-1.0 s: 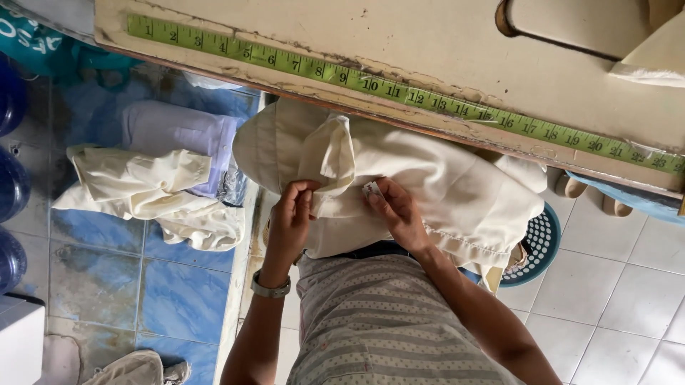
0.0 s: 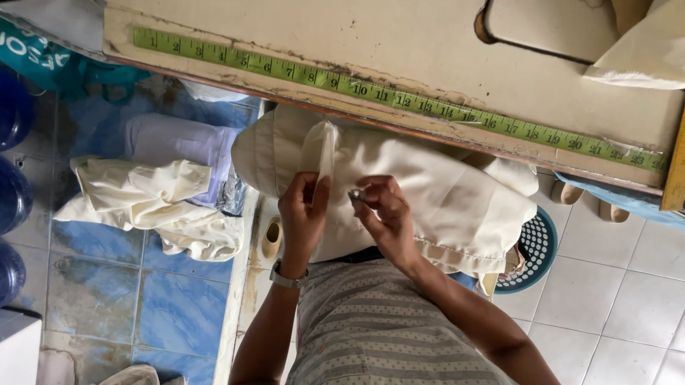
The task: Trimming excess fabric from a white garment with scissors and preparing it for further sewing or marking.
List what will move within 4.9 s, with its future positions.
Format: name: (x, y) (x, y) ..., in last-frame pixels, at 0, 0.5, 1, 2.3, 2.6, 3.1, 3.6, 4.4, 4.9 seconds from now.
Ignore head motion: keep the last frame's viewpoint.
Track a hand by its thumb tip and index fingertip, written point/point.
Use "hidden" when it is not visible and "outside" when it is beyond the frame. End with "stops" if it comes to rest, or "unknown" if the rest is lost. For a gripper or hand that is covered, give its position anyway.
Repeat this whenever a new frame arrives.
metal razor blade: (356, 196) (337, 177) (463, 89) (478, 84) stops
cream-white garment: (396, 187) (385, 184) (371, 186) (406, 194) (412, 203) (435, 198) (447, 193) (439, 200) (414, 179)
left hand: (325, 178)/(324, 183) (314, 176)/(320, 179) (327, 185)/(322, 190) (353, 198)/(348, 175) (339, 209)/(344, 188) (427, 150)/(427, 150) (405, 137)/(397, 139) (392, 161)/(394, 127) (318, 130)/(339, 125)
right hand: (356, 201)/(356, 200) (332, 181)/(343, 188) (454, 102)/(462, 93) (476, 162)/(469, 157) (485, 149)/(480, 141) (503, 139)/(504, 129) (557, 194)/(540, 198) (426, 185)/(425, 184) (459, 171)/(461, 160)

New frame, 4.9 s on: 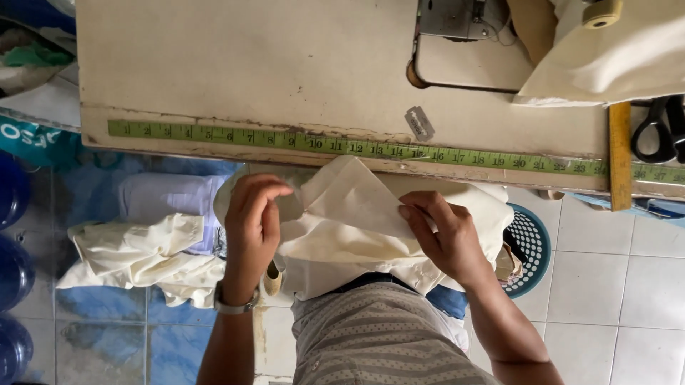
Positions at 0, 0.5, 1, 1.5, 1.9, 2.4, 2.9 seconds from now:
cream-white garment: (366, 222) (370, 234) (373, 241) (411, 280) (390, 246) (411, 250) (444, 239)
left hand: (273, 192)/(290, 186) (338, 272)/(343, 241) (298, 245)/(301, 238) (288, 235)/(274, 206) (249, 220)/(258, 208) (412, 206)/(424, 195) (432, 224)/(440, 219)
right hand: (405, 210)/(404, 200) (367, 282)/(373, 259) (408, 281)/(429, 236) (563, 378)/(559, 366) (509, 274)/(504, 269) (508, 253)/(516, 230) (512, 238)/(508, 249)

